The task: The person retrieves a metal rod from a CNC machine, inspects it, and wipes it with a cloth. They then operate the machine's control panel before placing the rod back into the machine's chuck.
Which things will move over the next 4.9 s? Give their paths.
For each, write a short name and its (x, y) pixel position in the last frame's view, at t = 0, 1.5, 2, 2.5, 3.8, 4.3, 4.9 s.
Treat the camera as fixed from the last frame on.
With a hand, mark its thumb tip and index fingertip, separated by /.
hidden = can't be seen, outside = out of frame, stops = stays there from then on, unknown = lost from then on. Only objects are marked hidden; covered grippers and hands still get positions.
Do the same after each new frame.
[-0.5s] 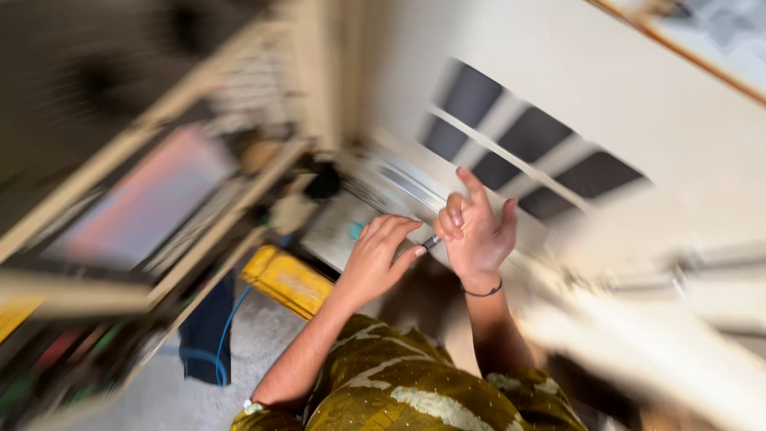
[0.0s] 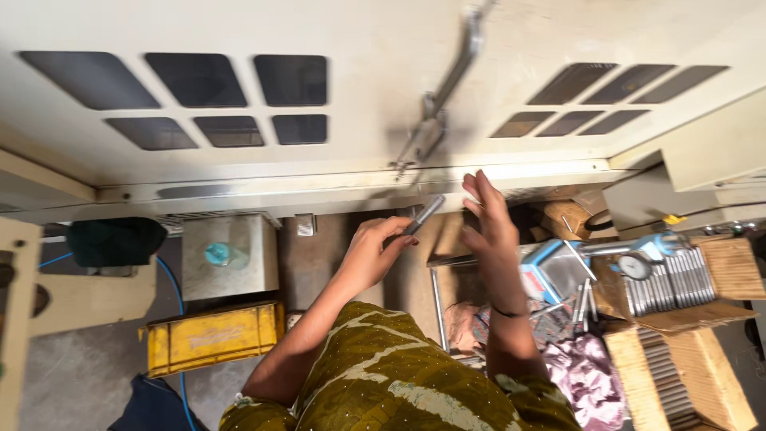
shiny metal rod: (420, 219) (428, 239) (503, 306) (530, 329) hidden hidden (582, 294)
left hand: (409, 241)/(414, 224) (400, 257)/(391, 238) (479, 307)/(481, 290) (506, 341)/(499, 305) (525, 354)/(501, 322) (525, 356)/(503, 323) (529, 354)/(511, 316)
right hand: (469, 221)/(477, 177) (443, 258)/(439, 250) (506, 312)/(505, 299) (523, 329)/(530, 326) (577, 309)/(581, 318) (577, 307)/(587, 321) (568, 294)/(576, 289)

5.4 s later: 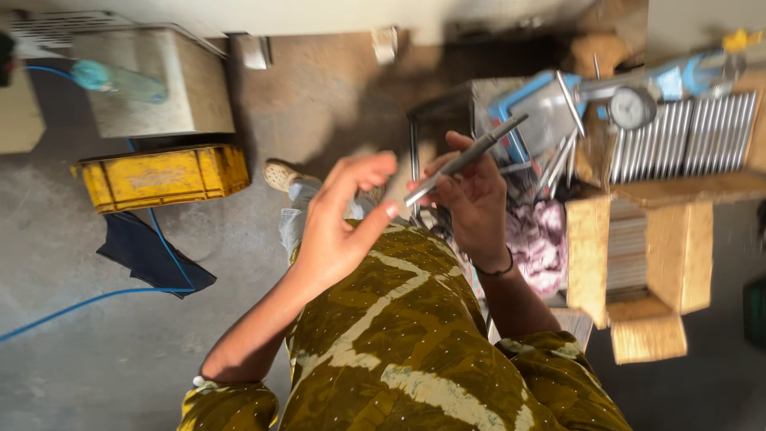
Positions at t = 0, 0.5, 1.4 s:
shiny metal rod: (467, 157) (413, 169) (388, 202)
left hand: (396, 207)/(393, 167) (376, 230)/(367, 189) (370, 206)/(334, 135)
right hand: (441, 177)/(448, 136) (419, 182)/(395, 160) (410, 214)/(378, 204)

